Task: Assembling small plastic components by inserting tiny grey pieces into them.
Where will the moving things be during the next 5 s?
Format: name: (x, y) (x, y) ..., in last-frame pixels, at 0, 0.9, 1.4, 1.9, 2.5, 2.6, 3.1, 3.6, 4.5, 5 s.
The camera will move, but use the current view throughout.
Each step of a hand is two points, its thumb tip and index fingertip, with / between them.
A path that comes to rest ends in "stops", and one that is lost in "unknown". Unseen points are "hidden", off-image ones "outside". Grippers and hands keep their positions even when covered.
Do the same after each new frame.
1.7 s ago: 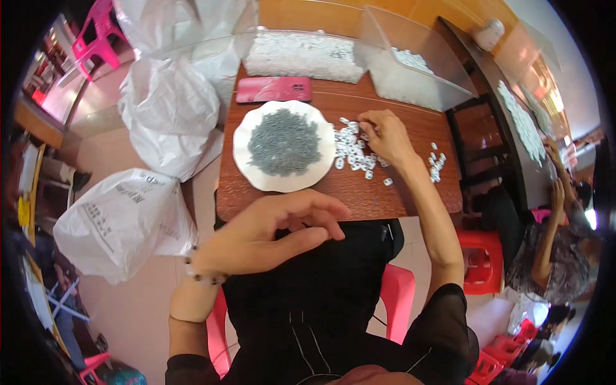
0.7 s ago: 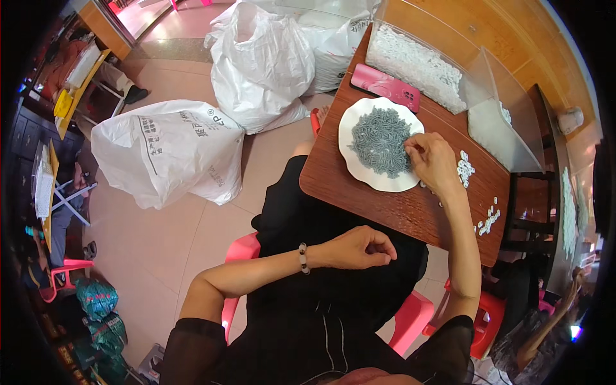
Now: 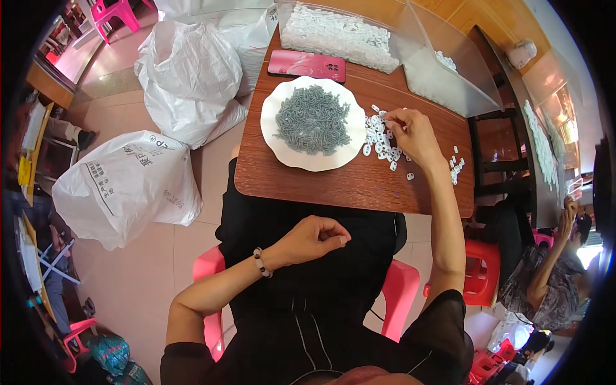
white oval plastic shell: hidden (380, 124) (364, 165) stops
left hand: (344, 242)/(346, 240) (336, 219)/(342, 219) (336, 217)/(341, 221) (338, 222)/(342, 225) (299, 144)/(298, 130) (296, 134)/(297, 123) (300, 131)/(300, 128) (328, 118)/(327, 125) (340, 147)/(338, 145) (345, 159)/(343, 155)
right hand: (393, 124)/(391, 118) (385, 126)/(380, 126) (372, 173)/(369, 162) (403, 137)/(399, 129) (393, 136)/(390, 127) (392, 135)/(390, 128) (393, 137)/(398, 130) (368, 127)/(364, 125) (350, 146)/(346, 151) (356, 160)/(350, 163)

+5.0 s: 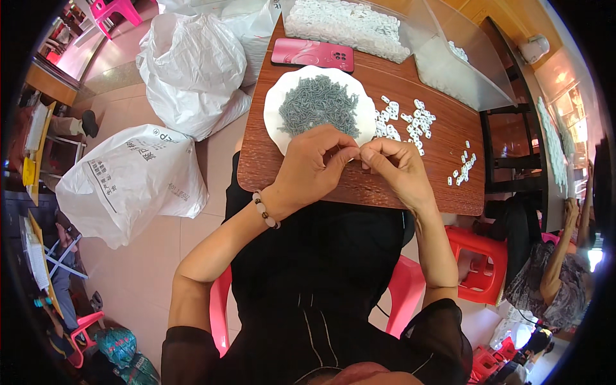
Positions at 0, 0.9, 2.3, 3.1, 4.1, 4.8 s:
small white plastic insert: (361, 154) (375, 156) (378, 169) (383, 174) (376, 178) (374, 180)
tiny grey spring: (355, 156) (368, 158) (374, 169) (376, 173) (371, 178) (371, 179)
left hand: (354, 154)/(352, 150) (362, 157)/(360, 158) (368, 169)/(366, 171) (369, 174)/(367, 174) (368, 177)/(365, 178) (367, 178)/(363, 183)
right hand: (366, 155)/(359, 158) (383, 157)/(377, 160) (384, 169)/(382, 175) (389, 174)/(384, 177) (382, 178)/(379, 183) (380, 178)/(377, 184)

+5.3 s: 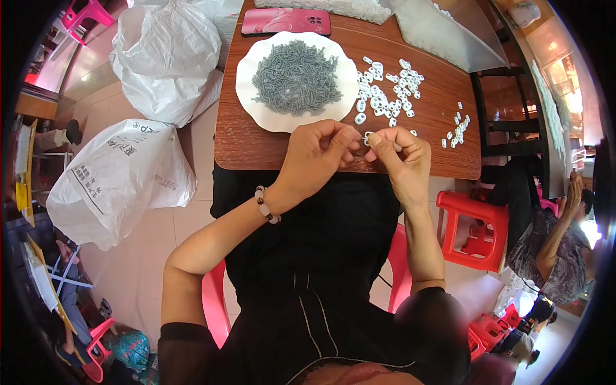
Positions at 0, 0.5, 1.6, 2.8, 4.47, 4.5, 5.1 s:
white oval plastic shell: (360, 118) (360, 118) (361, 105) hidden (388, 142) stops
small white plastic insert: (369, 139) (368, 139) (420, 145) (386, 157) (403, 149) stops
tiny grey spring: (362, 139) (362, 139) (414, 143) hidden (396, 147) stops
left hand: (354, 133)/(356, 141) (355, 137)/(355, 141) (363, 129)/(354, 124) (377, 154)/(375, 149) (381, 138)/(385, 143) stops
right hand: (375, 137)/(371, 143) (375, 138)/(371, 143) (429, 146)/(421, 150) (394, 159)/(385, 162) (408, 151)/(406, 160) (408, 151)/(406, 161) (403, 151)/(402, 161)

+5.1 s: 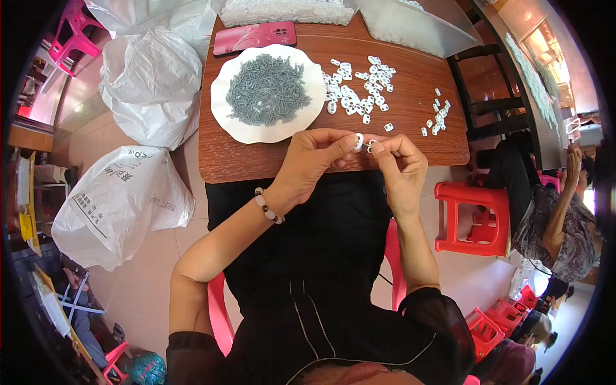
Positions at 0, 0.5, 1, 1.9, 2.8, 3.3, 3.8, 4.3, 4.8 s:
white oval plastic shell: (358, 141) (359, 148) (372, 164) (371, 169) (376, 176) (375, 167) (374, 154) (376, 157) (373, 160)
small white plastic insert: (372, 145) (366, 149) (377, 168) (376, 173) hidden hidden hidden hidden hidden
left hand: (352, 139)/(356, 140) (355, 146)/(358, 145) (363, 158)/(366, 163) (367, 166)/(365, 176) (374, 174)/(372, 183) (367, 164)/(371, 175) (368, 149)/(373, 163) (369, 155)/(375, 164) (369, 161)/(373, 167)
right hand: (377, 146)/(377, 155) (370, 151)/(371, 155) (377, 170)/(365, 136) (373, 182)/(359, 150) (372, 187)/(361, 162) (371, 175)/(360, 157) (385, 165)/(363, 135) (387, 163)/(360, 142) (382, 162)/(360, 151)

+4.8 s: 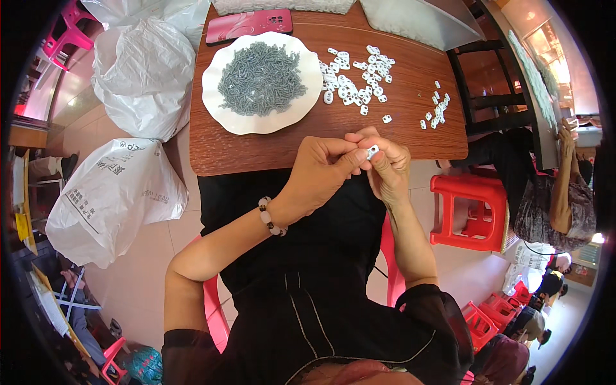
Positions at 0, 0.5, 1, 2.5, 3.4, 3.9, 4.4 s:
white oval plastic shell: (372, 152) (372, 147) (374, 133) hidden hidden hidden hidden
white oval plastic shell: hidden hidden hidden hidden (350, 101) (352, 144) (335, 171)
left hand: (367, 154)/(371, 160) (365, 148)/(372, 152) (354, 138)/(364, 147) (345, 138)/(354, 145) (334, 112)/(353, 127) (345, 140)/(350, 146) (328, 171)/(333, 170)
right hand: (381, 155)/(358, 143) (386, 152)/(356, 131) (379, 138)/(364, 120) (353, 84)/(345, 73) (361, 103)/(357, 96) (359, 152)/(356, 133) (343, 184)/(338, 166)

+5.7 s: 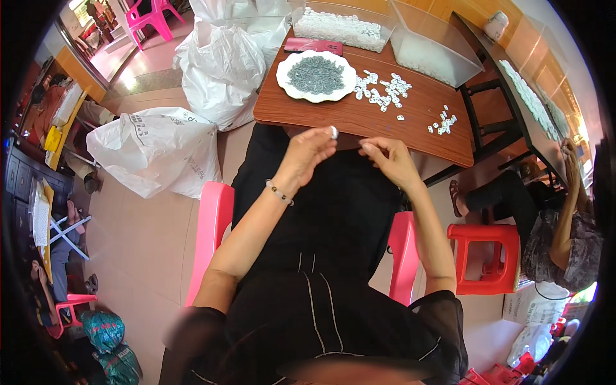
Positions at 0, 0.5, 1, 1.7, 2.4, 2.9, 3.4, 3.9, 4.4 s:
white oval plastic shell: (333, 132) (319, 116) (323, 119) (343, 148) (346, 146) (335, 140) (318, 120) (319, 119) (324, 111)
left hand: (328, 131)/(333, 131) (318, 113)/(320, 115) (322, 117)/(324, 120) (339, 145)/(343, 148) (342, 143)/(347, 147) (332, 136)/(338, 134) (316, 113)/(320, 114) (316, 114)/(321, 112) (319, 110)/(325, 108)
right hand: (367, 148)/(365, 148) (442, 141)/(432, 142) (424, 144)/(412, 156) (389, 101)/(388, 98) (379, 95)/(379, 92) (341, 79)/(341, 78) (334, 75)/(335, 75) (327, 78)/(331, 77) (335, 80)/(333, 83)

